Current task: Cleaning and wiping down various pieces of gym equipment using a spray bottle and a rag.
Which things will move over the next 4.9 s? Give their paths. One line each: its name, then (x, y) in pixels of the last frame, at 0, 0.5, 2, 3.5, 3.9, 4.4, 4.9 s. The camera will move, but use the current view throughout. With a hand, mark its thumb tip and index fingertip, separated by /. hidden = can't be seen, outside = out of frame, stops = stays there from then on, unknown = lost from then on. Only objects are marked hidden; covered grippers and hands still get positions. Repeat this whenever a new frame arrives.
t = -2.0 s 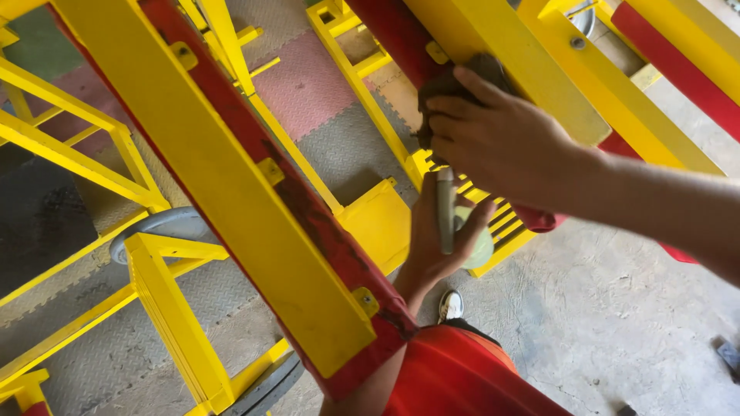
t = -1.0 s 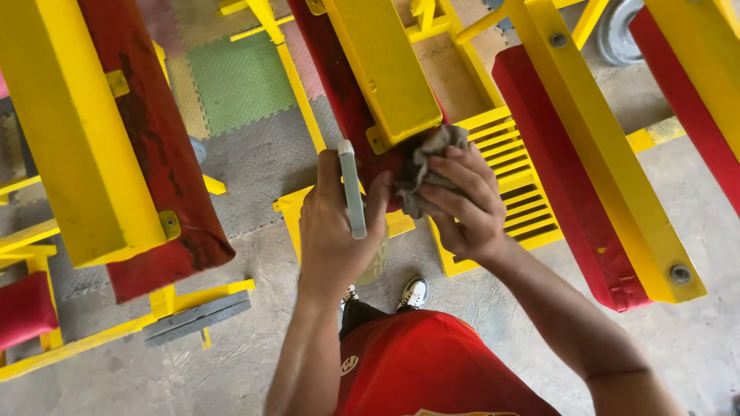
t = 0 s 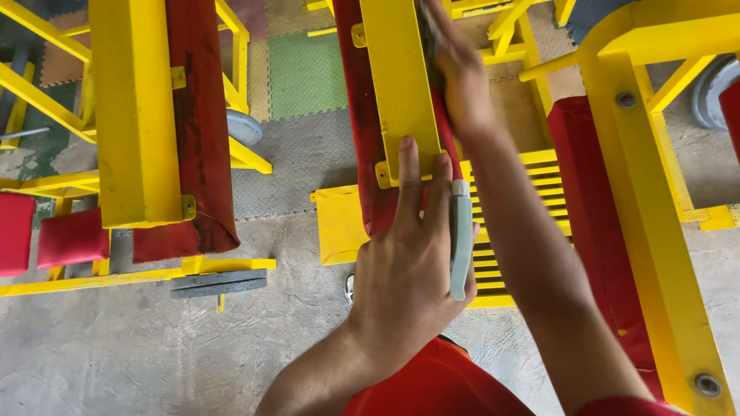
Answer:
pale green spray bottle: (460, 245) (452, 250) (456, 336) (526, 287) (523, 248) (515, 233) (523, 220)
dark brown rag: (429, 40) (442, 137) (506, 320) (607, 315) (591, 225) (561, 131) (609, 312)
left hand: (458, 244)/(438, 155) (444, 240)/(429, 161) (493, 329)/(508, 290) (557, 265)/(551, 234) (545, 231)/(550, 199) (533, 224)/(540, 181) (542, 210)/(549, 172)
right hand: (439, 36)/(425, 15) (459, 175)/(446, 131) (518, 334)/(526, 300) (610, 348)/(610, 310) (584, 261)/(592, 216) (558, 168)/(557, 125) (607, 338)/(605, 305)

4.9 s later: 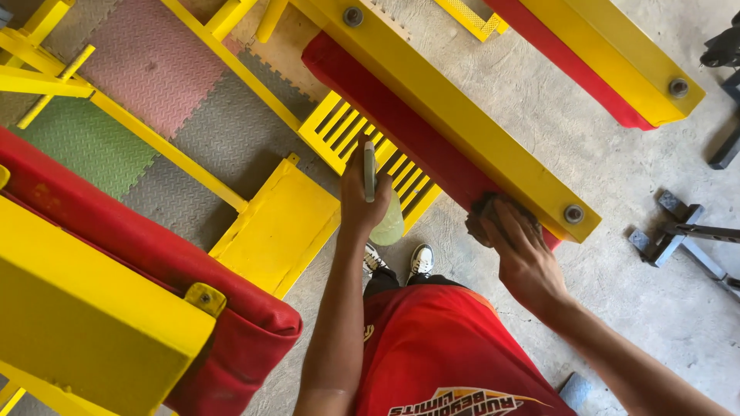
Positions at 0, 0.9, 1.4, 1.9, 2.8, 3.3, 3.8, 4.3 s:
pale green spray bottle: (377, 194) (372, 205) (386, 204) (358, 224) (417, 219) (523, 268) (536, 246) (505, 231)
dark brown rag: (491, 217) (385, 118) (486, 205) (350, 75) (536, 240) (631, 221) (632, 192) (528, 181)
left hand: (383, 176)/(362, 134) (378, 185)/(356, 142) (393, 187)/(375, 139) (363, 204)/(336, 161) (423, 201)/(414, 157) (534, 241)/(528, 226) (539, 216)/(526, 200) (509, 210)/(492, 188)
right hand: (504, 237)/(485, 216) (406, 151)/(365, 119) (494, 227)/(469, 200) (340, 111)/(331, 87) (525, 284)/(512, 267) (646, 228)/(631, 221) (642, 189)/(631, 177) (540, 202)/(518, 179)

